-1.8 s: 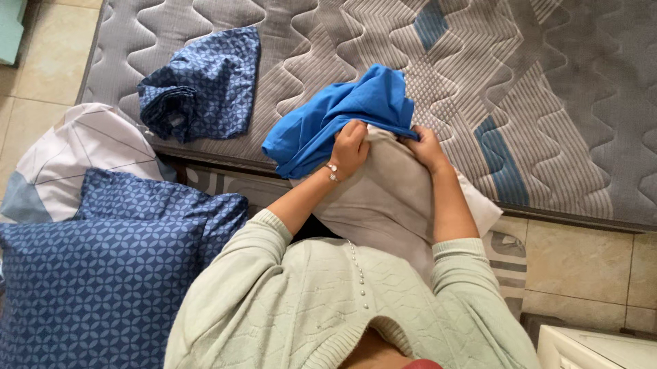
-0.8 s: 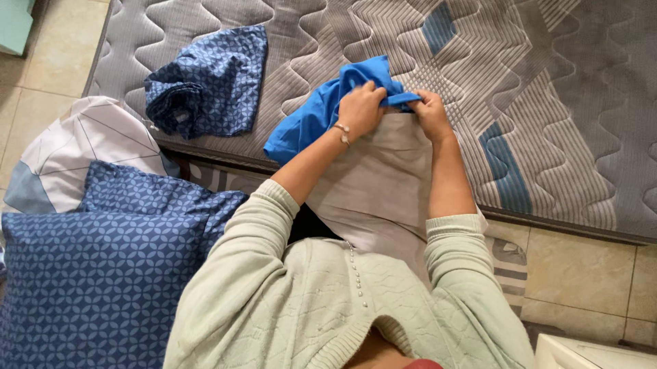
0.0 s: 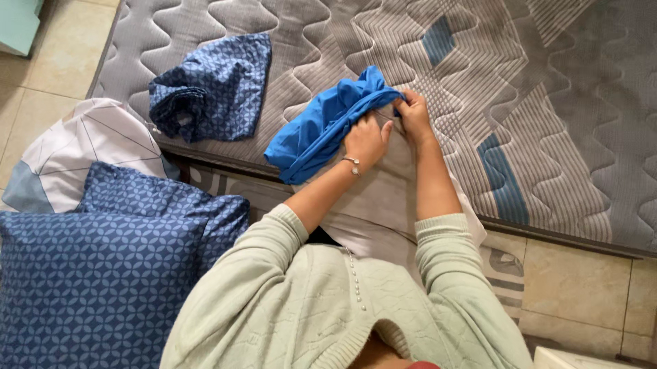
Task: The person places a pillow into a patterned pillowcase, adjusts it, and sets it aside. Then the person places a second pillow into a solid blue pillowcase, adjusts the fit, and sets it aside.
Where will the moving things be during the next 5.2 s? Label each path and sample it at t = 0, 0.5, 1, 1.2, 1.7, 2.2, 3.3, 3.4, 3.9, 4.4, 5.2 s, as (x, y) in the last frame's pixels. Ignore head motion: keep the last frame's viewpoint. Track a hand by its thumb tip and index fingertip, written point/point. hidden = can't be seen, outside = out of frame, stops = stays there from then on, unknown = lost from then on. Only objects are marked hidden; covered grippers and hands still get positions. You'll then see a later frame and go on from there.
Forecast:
solid blue pillowcase: (326, 121) (328, 124) (341, 122) (339, 119) (340, 120) (346, 125) (355, 115) (353, 118) (351, 122) (365, 103) (373, 106)
off-white pillow: (382, 195) (389, 199) (386, 200) (386, 198) (384, 197) (392, 202) (390, 200) (382, 196) (375, 196) (393, 184) (419, 174)
left hand: (394, 125)/(372, 113) (370, 104)/(363, 105) (386, 113)/(384, 110) (389, 114)/(387, 111) (388, 118)/(383, 114) (382, 122)/(374, 108) (337, 193)/(330, 179) (322, 167)/(318, 167) (265, 133)/(271, 144) (328, 147)/(317, 131) (339, 170)/(342, 159)
right hand: (393, 96)/(392, 99) (396, 130)/(394, 122) (392, 120)/(403, 107) (401, 109)/(398, 91) (402, 115)/(401, 105) (390, 154)/(387, 144) (361, 154)/(371, 156) (376, 129)/(381, 130) (403, 75)/(410, 73) (447, 87)/(449, 90) (330, 142)/(330, 132)

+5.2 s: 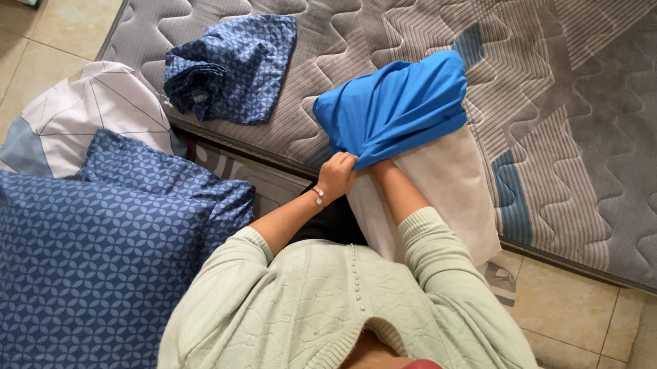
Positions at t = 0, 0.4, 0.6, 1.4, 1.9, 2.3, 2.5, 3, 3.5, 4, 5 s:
solid blue pillowcase: (393, 106) (393, 102) (402, 98) (366, 106) (365, 104) (364, 106) (366, 106) (389, 55) (386, 70) (382, 102) (374, 130)
off-white pillow: (431, 179) (426, 176) (432, 175) (400, 186) (400, 182) (390, 183) (392, 185) (405, 154) (368, 161) (359, 180) (353, 207)
left hand: (352, 167)/(357, 156) (331, 144)/(324, 116) (339, 133)/(343, 118) (350, 155)/(335, 141) (371, 170)/(372, 160) (332, 185)/(311, 156) (341, 175)/(321, 149) (348, 104)/(333, 90) (319, 94)/(311, 90) (315, 121)/(311, 106) (320, 171)/(326, 160)
right hand: (344, 137)/(344, 127) (349, 128)/(349, 118) (363, 120)/(364, 109) (351, 146)/(349, 140) (450, 119)/(459, 97) (432, 121)/(451, 90) (428, 127)/(444, 101) (456, 90)/(454, 87) (451, 114)/(436, 115) (445, 153)/(454, 141) (404, 195)/(409, 174)

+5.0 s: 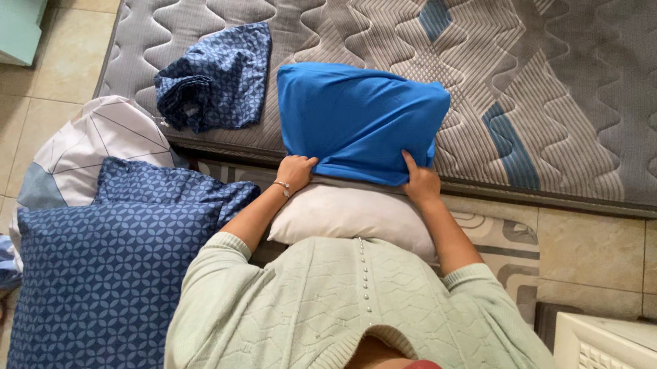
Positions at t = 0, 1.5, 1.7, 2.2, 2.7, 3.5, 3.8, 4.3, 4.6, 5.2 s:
off-white pillow: (353, 203) (366, 203) (364, 208) (358, 206) (355, 206) (353, 200) (354, 199) (372, 210) (370, 208) (357, 201)
left hand: (313, 172)/(318, 160) (380, 126)/(382, 116) (379, 152)/(379, 150) (295, 78)/(287, 75) (280, 68)/(283, 78) (296, 128)/(290, 128) (308, 100)/(295, 99) (399, 92)/(393, 81) (391, 105)/(377, 91) (346, 142)/(337, 108)
right hand: (403, 182)/(404, 160) (431, 122)/(430, 129) (436, 109)/(436, 115) (437, 122)/(438, 129) (453, 106)/(449, 114) (421, 152)/(424, 156) (429, 112)/(426, 113) (408, 143)/(404, 140) (422, 164)/(418, 160) (402, 133)/(407, 132)

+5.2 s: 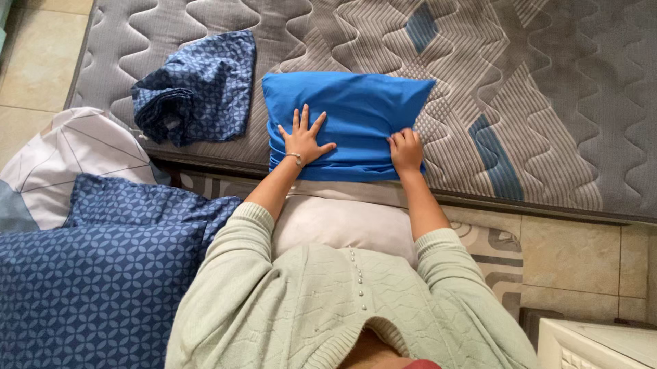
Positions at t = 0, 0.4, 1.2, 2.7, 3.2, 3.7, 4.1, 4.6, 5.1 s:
solid blue pillowcase: (346, 124) (348, 129) (356, 76) (385, 129) (364, 105) (325, 145) (300, 170) (377, 158) (357, 108)
off-white pillow: (346, 208) (344, 210) (355, 162) (360, 166) (360, 163) (362, 154) (378, 131) (379, 49) (374, 1)
left hand: (333, 149)/(323, 116) (277, 165)/(266, 147) (286, 118)/(279, 107) (293, 141)/(292, 124) (285, 117)/(268, 106) (282, 140)/(303, 141) (288, 143)/(288, 161) (272, 87)/(283, 93) outside
right hand: (388, 139)/(393, 138) (418, 185)/(418, 171) (446, 119)/(429, 121) (417, 166)/(416, 160) (437, 135)/(450, 127) (410, 180)/(414, 172) (426, 178)/(421, 176) (458, 117)/(447, 110) (469, 31)/(468, 35)

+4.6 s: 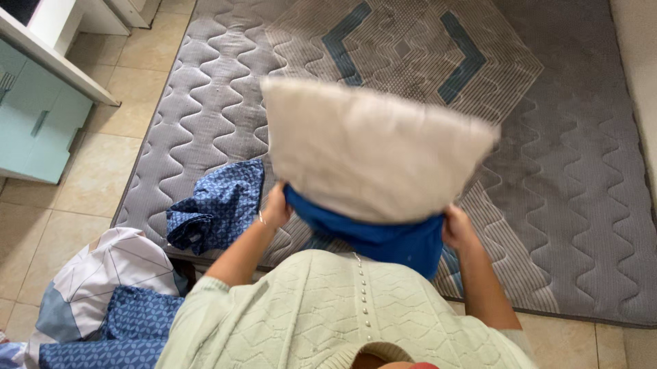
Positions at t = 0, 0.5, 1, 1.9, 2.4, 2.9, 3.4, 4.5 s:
solid blue pillowcase: (375, 238) (356, 196) (364, 175) (384, 159) (366, 174) (363, 177) (467, 111) (381, 133)
off-white pillow: (372, 152) (366, 121) (370, 99) (394, 67) (413, 103) (437, 103) (425, 140) (489, 89)
left hand: (286, 179)/(295, 183) (292, 118)/(292, 114) (295, 118)/(294, 112) (287, 79)/(291, 77) (300, 104)/(300, 115) (298, 102)/(300, 108) (327, 91)/(325, 90) (383, 41)/(381, 43)
right hand: (441, 203)/(431, 197) (440, 140)/(440, 143) (441, 130)/(441, 130) (479, 103)/(480, 104) (466, 149)/(446, 159) (507, 138)/(484, 137) (548, 121)/(552, 114) (510, 91)/(492, 53)

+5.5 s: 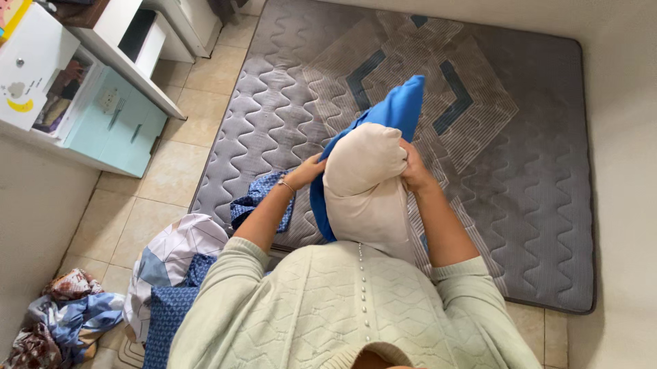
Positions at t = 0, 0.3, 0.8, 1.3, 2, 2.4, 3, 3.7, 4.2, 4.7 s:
solid blue pillowcase: (382, 115) (337, 141) (319, 151) (327, 133) (328, 100) (340, 90) (331, 126) (343, 109) (335, 141) (367, 135)
off-white pillow: (368, 188) (382, 175) (386, 175) (393, 165) (362, 199) (350, 183) (343, 218) (345, 177) (355, 184) (364, 191)
left hand: (335, 159)/(339, 154) (331, 132)/(321, 130) (319, 94)/(308, 94) (321, 102)/(305, 80) (390, 109)/(389, 106) (339, 133)/(330, 126) (378, 176)/(376, 172) (340, 139)/(334, 131) (385, 178)/(389, 174) (336, 175)/(335, 169)
right hand: (383, 165)/(382, 137) (409, 163)/(423, 129) (425, 153)/(426, 143) (445, 134)/(450, 120) (343, 141)/(349, 125) (363, 119)/(382, 108) (336, 132)/(336, 113) (352, 215)/(357, 175) (353, 168)/(355, 158) (360, 168)/(360, 155)

